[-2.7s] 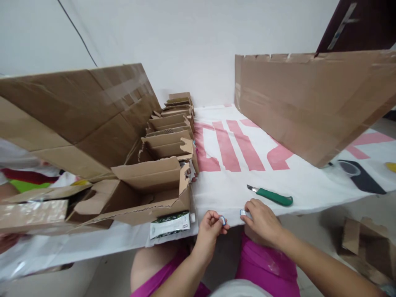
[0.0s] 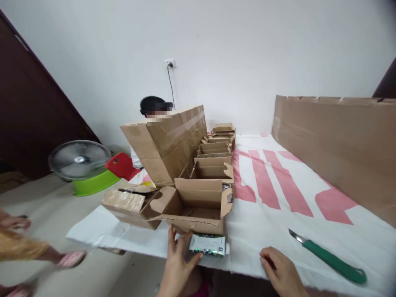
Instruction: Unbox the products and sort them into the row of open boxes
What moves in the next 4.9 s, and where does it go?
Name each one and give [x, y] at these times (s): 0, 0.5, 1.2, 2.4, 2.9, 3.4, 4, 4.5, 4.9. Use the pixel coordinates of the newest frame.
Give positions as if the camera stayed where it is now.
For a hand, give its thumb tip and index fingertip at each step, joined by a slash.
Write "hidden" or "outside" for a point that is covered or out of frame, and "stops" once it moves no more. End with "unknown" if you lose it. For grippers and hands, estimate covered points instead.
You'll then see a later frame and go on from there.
taped cardboard box: [131, 205] [131, 205] [131, 205] [131, 205] [131, 205] [153, 212] [180, 220] [232, 228] [254, 226]
white and green tube pack: [207, 245] [208, 244] [213, 242] [220, 203] [217, 198] stops
open cardboard box with notched flaps: [196, 208] [195, 208] [208, 206] [215, 180] [211, 177] stops
open cardboard box: [212, 168] [212, 168] [215, 168] [219, 151] stops
left hand: [196, 249]/[191, 235] [198, 250]/[193, 233] [206, 248]/[196, 228] [216, 207]/[209, 194] [187, 216]/[176, 208] unknown

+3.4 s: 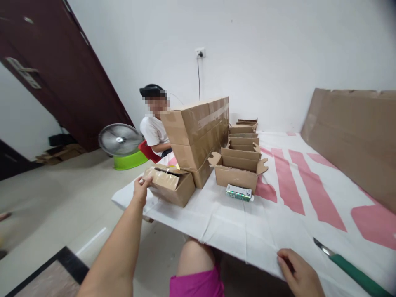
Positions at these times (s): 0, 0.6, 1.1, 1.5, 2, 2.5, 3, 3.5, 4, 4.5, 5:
green utility knife: [350, 268] [350, 268] [350, 268] [350, 268] [352, 265] [373, 243] [269, 203] [286, 209] [373, 236] [352, 255] hidden
taped cardboard box: [182, 192] [205, 203] [257, 221] [280, 225] [279, 222] [274, 219] stops
right hand: [279, 259]/[278, 257] [279, 259]/[278, 259] [287, 246]/[290, 222] [315, 252]/[315, 236] [346, 261]/[342, 245] [376, 253]/[371, 238] [288, 212]/[273, 203] [309, 215]/[290, 210] [392, 242]/[370, 234] [354, 257]/[344, 245] [302, 216]/[295, 204]

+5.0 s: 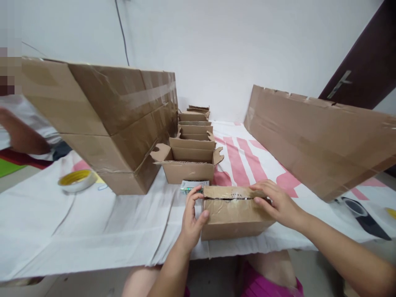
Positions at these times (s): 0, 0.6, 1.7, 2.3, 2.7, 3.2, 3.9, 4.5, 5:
taped cardboard box: [237, 212] [233, 212] [235, 213] [238, 212] [238, 213] [239, 213] [241, 213] [239, 221] [240, 217]
left hand: [206, 209]/[204, 198] [207, 209]/[211, 200] [208, 208]/[212, 202] [208, 208]/[212, 201] [208, 208]/[213, 200] [209, 209]/[214, 200] [207, 215]/[211, 208] [215, 231]/[217, 210] [225, 251]/[213, 195]
right hand: [256, 198]/[250, 189] [244, 201]/[241, 206] [257, 212]/[255, 216] [286, 261]/[286, 257] outside/[283, 289] [288, 268]/[287, 271] [278, 221]/[275, 205] [272, 239]/[267, 231] [257, 238]/[249, 216]

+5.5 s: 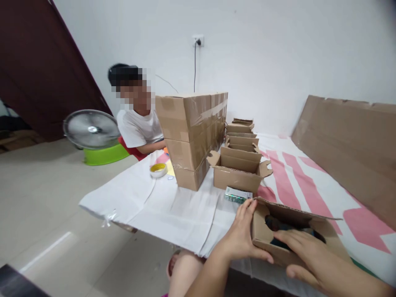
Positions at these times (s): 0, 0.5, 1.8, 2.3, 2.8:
taped cardboard box: [292, 238] [297, 235] [291, 237] [295, 242] [299, 244]
blue snack packet: [286, 231] [286, 231] [283, 238] [282, 239] hidden
left hand: [273, 270]/[255, 201] [274, 270]/[251, 197] [271, 266]/[248, 196] [271, 278]/[252, 199] [270, 279]/[252, 199]
right hand: [288, 269]/[273, 237] [278, 274]/[262, 230] [294, 240]/[286, 220] [290, 243]/[284, 228] unknown

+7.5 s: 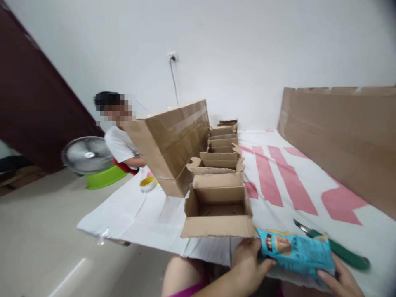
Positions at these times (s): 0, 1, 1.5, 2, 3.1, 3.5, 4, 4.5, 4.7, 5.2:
blue snack packet: [296, 252] [288, 252] [280, 254] [279, 255] [276, 173] [268, 163] [274, 169] [307, 280] [275, 276] [231, 254]
left hand: [273, 265]/[267, 250] [275, 257]/[250, 216] [275, 270]/[256, 227] [270, 263]/[257, 234] [269, 181]/[260, 163] [265, 163]/[258, 157] [268, 169]/[261, 163] outside/[283, 269] [256, 292]/[254, 263] [217, 259]/[218, 246]
right hand: [315, 267]/[311, 247] [315, 261]/[306, 239] [299, 268]/[296, 253] [305, 279]/[295, 247] [294, 189]/[281, 167] [280, 168]/[281, 165] [298, 178]/[290, 173] [328, 271]/[314, 249] [297, 287]/[284, 262] [252, 270]/[246, 249]

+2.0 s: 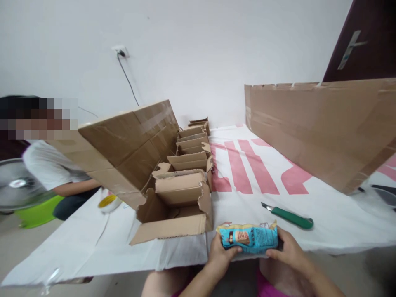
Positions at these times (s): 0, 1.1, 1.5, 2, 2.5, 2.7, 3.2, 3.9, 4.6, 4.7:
taped cardboard box: [174, 206] [174, 206] [174, 206] [174, 206] [174, 206] [174, 206] [174, 206] [174, 206] [174, 206] [191, 209]
blue snack packet: [248, 238] [233, 166] [230, 157] [233, 163] [261, 254] [242, 258] [205, 252] [192, 246] [185, 244] [194, 243]
left hand: [241, 248]/[230, 225] [225, 175]/[220, 159] [226, 158]/[221, 154] [226, 163]/[222, 158] [233, 283]/[240, 251] [226, 279]/[224, 253] [189, 262]/[192, 248] [180, 248]/[179, 241] [174, 241]/[170, 238] [181, 242]/[178, 238]
right hand: [267, 251]/[261, 226] [247, 178]/[239, 160] [240, 160]/[243, 157] [252, 167]/[248, 164] [277, 240]/[269, 225] [259, 261]/[250, 243] [224, 260]/[219, 242] [227, 250]/[222, 237] [229, 246]/[225, 224] [230, 245]/[230, 218]

